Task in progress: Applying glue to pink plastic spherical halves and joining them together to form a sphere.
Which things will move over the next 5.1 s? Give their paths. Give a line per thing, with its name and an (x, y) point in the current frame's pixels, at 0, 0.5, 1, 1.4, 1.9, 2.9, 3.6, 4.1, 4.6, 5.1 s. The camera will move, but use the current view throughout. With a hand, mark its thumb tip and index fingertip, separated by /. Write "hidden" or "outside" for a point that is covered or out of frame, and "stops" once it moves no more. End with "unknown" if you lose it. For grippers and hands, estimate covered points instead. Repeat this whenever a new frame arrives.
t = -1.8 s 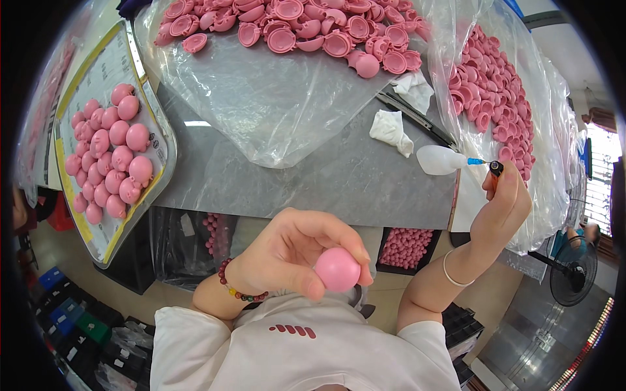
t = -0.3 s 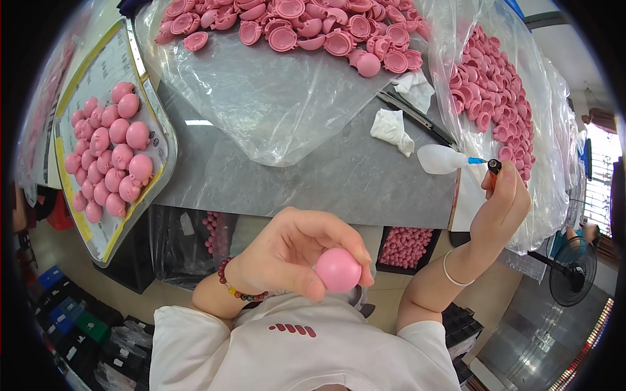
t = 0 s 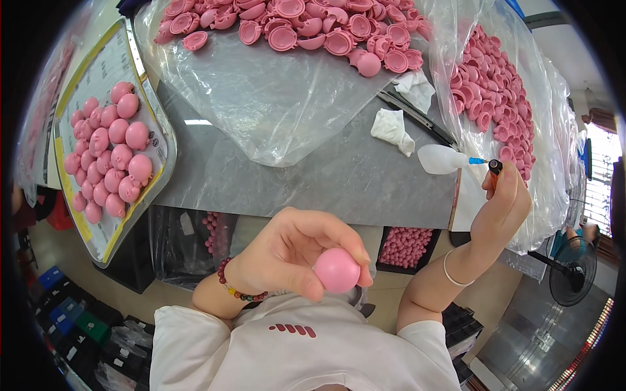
pink plastic sphere: (336, 270) (336, 271) (329, 275) (125, 171) hidden hidden hidden hidden hidden hidden
orange lighter: (495, 170) (492, 171) (462, 182) stops
glue bottle with blue nozzle: (443, 159) (443, 159) (443, 159) (471, 148) (451, 146) (458, 210) (444, 218) (485, 245) (468, 262) (478, 259)
left hand: (313, 300)/(356, 256) (313, 302)/(355, 256) (308, 311)/(347, 261) (136, 182)/(114, 157) (153, 110)/(145, 72) (370, 220)/(377, 196) (380, 262)/(379, 209) (374, 243)/(389, 188) (372, 248)/(387, 193) (377, 252)/(393, 201)
right hand: (513, 165)/(496, 187) (509, 166)/(493, 187) (449, 181)/(476, 161) (464, 150)/(467, 137) (445, 138)/(452, 136) (477, 223)/(447, 173) (445, 236)/(433, 191) (501, 279)/(490, 218) (473, 313)/(451, 238) (482, 309)/(464, 231)

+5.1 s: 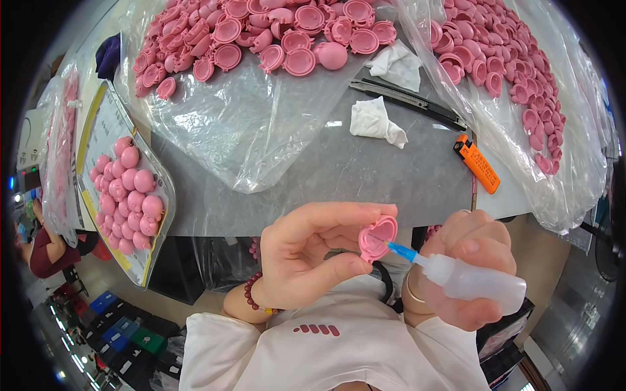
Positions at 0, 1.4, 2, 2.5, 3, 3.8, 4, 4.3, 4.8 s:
glue bottle with blue nozzle: (472, 282) (435, 125) stops
pink plastic half shell: (378, 239) (363, 252) (355, 246) (341, 284) (351, 279) (399, 259) (401, 256) (406, 245) (385, 260)
pink plastic half shell with knob: hidden hidden (434, 189) (436, 195) (461, 220) (413, 262) (410, 260) (410, 255) (388, 266)
left hand: (363, 267)/(372, 211) (336, 272)/(357, 204) (339, 276)/(347, 208) (324, 271)/(365, 254) (324, 268)/(371, 257) (390, 279)/(400, 235) (390, 275)/(399, 234) (390, 276)/(414, 217) (381, 303)/(390, 241)
right hand: (481, 339)/(460, 242) (470, 96)/(461, 64) (443, 206)/(440, 176) (440, 215)/(447, 183) (449, 231)/(465, 198) (406, 265)/(420, 245) (402, 267)/(418, 243) (394, 262)/(416, 249) (466, 186)/(496, 159)

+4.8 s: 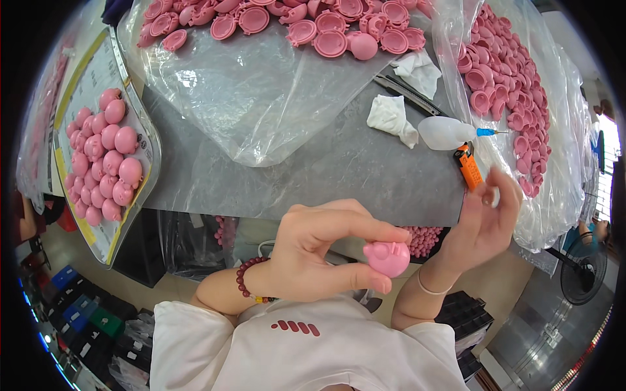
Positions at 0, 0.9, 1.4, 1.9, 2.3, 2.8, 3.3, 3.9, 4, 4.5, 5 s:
glue bottle with blue nozzle: (447, 133) (458, 187) (461, 191) (459, 193) (459, 195) (457, 199) (442, 236) (492, 249) (492, 266) (456, 297) (469, 292)
pink plastic half shell: (386, 254) (371, 245) (364, 255) (329, 235) (127, 164) hidden hidden hidden hidden hidden hidden
pink plastic half shell with knob: (389, 261) (370, 247) (364, 258) (330, 240) (127, 166) hidden hidden hidden hidden hidden hidden
pink plastic half shell: (175, 40) (175, 40) (175, 40) (175, 40) (175, 40) (169, 45) (384, 231) (366, 227) (369, 227) (370, 235) (373, 239)
left hand: (379, 298)/(392, 236) (365, 292)/(381, 205) (364, 310)/(368, 225) (311, 274)/(340, 204) (137, 177)/(115, 152) (204, 79)/(189, 57) (361, 242)/(374, 222) (349, 258)/(364, 194) (350, 261)/(363, 197) (357, 276)/(356, 202) (360, 281)/(361, 212)
right hand: (466, 193)/(495, 173) (454, 193)/(448, 167) (455, 199)/(447, 170) (455, 200)/(447, 171) (455, 203)/(447, 173) (448, 208)/(443, 177) (447, 258)/(414, 213) (484, 269)/(487, 198) (489, 300)/(498, 224) (451, 355)/(438, 267) (466, 350)/(453, 255)

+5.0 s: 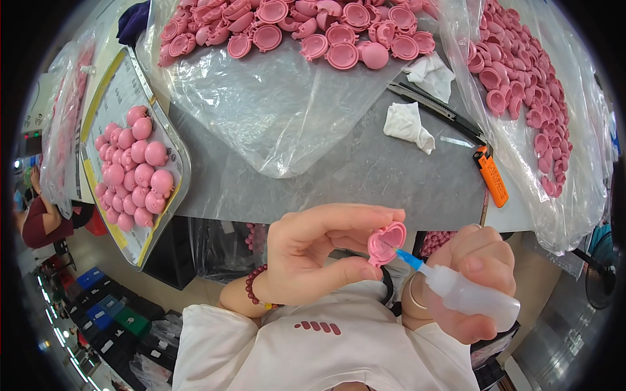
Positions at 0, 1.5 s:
glue bottle with blue nozzle: (471, 296) (452, 151)
pink plastic half shell: (386, 243) (388, 256)
left hand: (378, 284)/(379, 218) (373, 298)/(379, 228)
right hand: (474, 355)/(464, 259) (503, 131)/(499, 111)

